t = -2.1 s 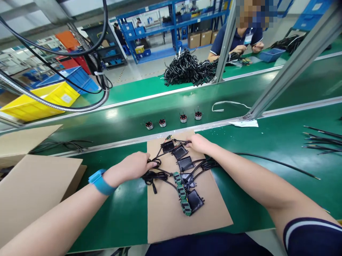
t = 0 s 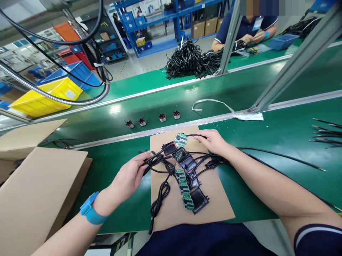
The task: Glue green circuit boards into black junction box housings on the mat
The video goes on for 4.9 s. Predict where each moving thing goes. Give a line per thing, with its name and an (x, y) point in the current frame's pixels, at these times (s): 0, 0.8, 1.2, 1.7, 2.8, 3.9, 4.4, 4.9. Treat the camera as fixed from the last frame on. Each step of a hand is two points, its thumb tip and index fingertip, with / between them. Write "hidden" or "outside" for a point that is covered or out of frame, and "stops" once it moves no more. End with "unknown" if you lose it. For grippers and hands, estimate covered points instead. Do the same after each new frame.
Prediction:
round green circuit board with black cables: (181, 140) (173, 152) (164, 138) (167, 147) (172, 144) (176, 138) stops
round green circuit board with black cables: (180, 173) (180, 173) (180, 173) (180, 173) (180, 173) (169, 155) (169, 154) (181, 152)
left hand: (144, 167)/(148, 164) (149, 179)/(143, 183) (146, 162)/(141, 165) (143, 178)/(147, 172) (176, 139)/(172, 138) (169, 162)/(166, 166) (161, 152)/(170, 145) (178, 161)/(180, 149)
right hand: (195, 136)/(192, 139) (190, 142)/(196, 147) (181, 140)/(185, 145) (182, 142)/(185, 146) (193, 142)/(197, 143) (231, 139)/(225, 136) (236, 129)/(232, 125) (227, 128)/(253, 124)

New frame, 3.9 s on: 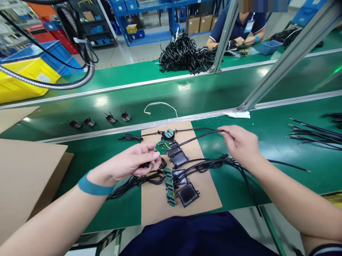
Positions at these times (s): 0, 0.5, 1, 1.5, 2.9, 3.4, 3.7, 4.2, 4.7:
round green circuit board with black cables: (162, 147) (162, 147) (173, 147) (172, 145) (171, 149) stops
round green circuit board with black cables: (168, 174) (168, 174) (168, 174) (168, 174) (176, 164) (175, 157) (177, 157) (173, 159) (173, 159)
left hand: (162, 155)/(159, 160) (153, 146)/(163, 138) (170, 156)/(172, 144) (166, 153)/(170, 143) (180, 163)/(176, 163) (169, 163)/(164, 158) (154, 169)/(157, 160) (154, 157)/(159, 154) (161, 180)/(158, 180)
right hand: (223, 134)/(216, 131) (229, 123)/(225, 119) (218, 123)/(241, 121) (222, 141)/(231, 143) unknown

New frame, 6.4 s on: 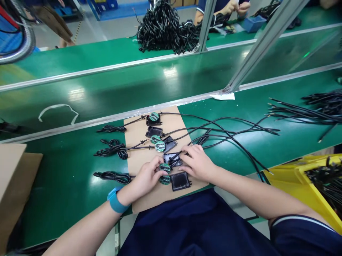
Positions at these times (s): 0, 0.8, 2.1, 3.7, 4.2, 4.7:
round green circuit board with black cables: (166, 167) (166, 154) (156, 147) (170, 156) stops
round green circuit board with black cables: (165, 180) (173, 186) (178, 175) stops
white glue tube: (223, 97) (223, 97) (223, 97) (223, 97) (209, 91) (202, 108)
left hand: (165, 171)/(164, 167) (170, 158)/(165, 157) (158, 152)/(154, 152) (158, 136)/(157, 133) unknown
right hand: (180, 168)/(181, 160) (196, 176)/(201, 175) (224, 128)/(222, 122) (219, 102)/(218, 99) (221, 94)/(218, 95) (210, 96)/(209, 104)

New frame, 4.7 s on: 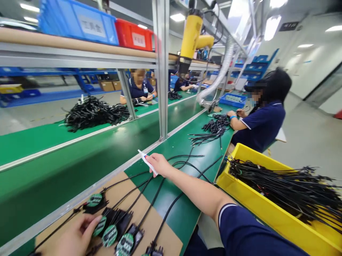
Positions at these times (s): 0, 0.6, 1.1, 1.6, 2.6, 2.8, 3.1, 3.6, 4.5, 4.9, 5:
white glue tube: (149, 163) (103, 194) (121, 200) (126, 170) (119, 188) (122, 188) (123, 186) (114, 193) (126, 184) (131, 205) (126, 207)
right hand: (145, 156)/(148, 161) (81, 202)/(83, 205) (102, 198)/(95, 194) (95, 185)/(103, 183) (87, 203)/(84, 208) (92, 203)/(89, 208) (90, 203)/(85, 208) (84, 207)/(79, 213) (93, 203)/(88, 208) (100, 225)/(94, 232) (98, 228)/(93, 235)

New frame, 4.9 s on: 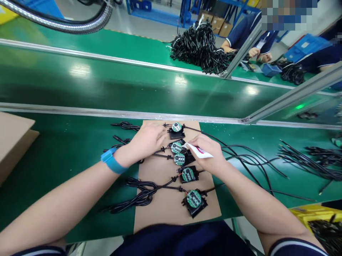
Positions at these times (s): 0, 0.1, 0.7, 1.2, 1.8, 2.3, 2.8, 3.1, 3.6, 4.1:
white glue tube: (199, 151) (192, 150) (187, 150) (183, 152) (182, 154) (191, 158) (187, 165) (191, 165) (197, 167) (186, 171)
left hand: (166, 136)/(166, 134) (165, 147)/(164, 145) (162, 151)/(162, 152) (161, 151)/(161, 153) (161, 151)/(162, 153) (161, 151)/(162, 153) (165, 156)/(161, 153) stops
right hand: (191, 149)/(188, 149) (188, 149)/(184, 150) (184, 149)/(182, 152) (180, 151)/(177, 154) (182, 152)/(177, 156) (188, 156)/(185, 159) (186, 162)/(181, 165) (189, 163)/(186, 167) (191, 165)/(187, 168) (184, 168)/(178, 171)

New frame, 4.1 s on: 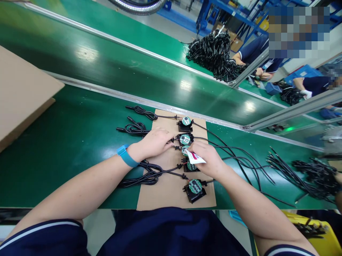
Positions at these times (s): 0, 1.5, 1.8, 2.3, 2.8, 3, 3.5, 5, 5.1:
white glue tube: (195, 157) (238, 156) (235, 167) (220, 176) (217, 181) (217, 183) (211, 175) (212, 185) (219, 188)
left hand: (174, 144)/(172, 141) (176, 145)/(173, 142) (182, 168)/(177, 164) (181, 169)/(178, 168) stops
right hand: (192, 155)/(188, 156) (228, 152)/(226, 155) (226, 164)/(224, 166) (208, 170)/(207, 172) (207, 173)/(205, 174) (206, 175)/(205, 176) (200, 170)/(199, 168) (201, 178)/(200, 177) (206, 179)/(205, 179)

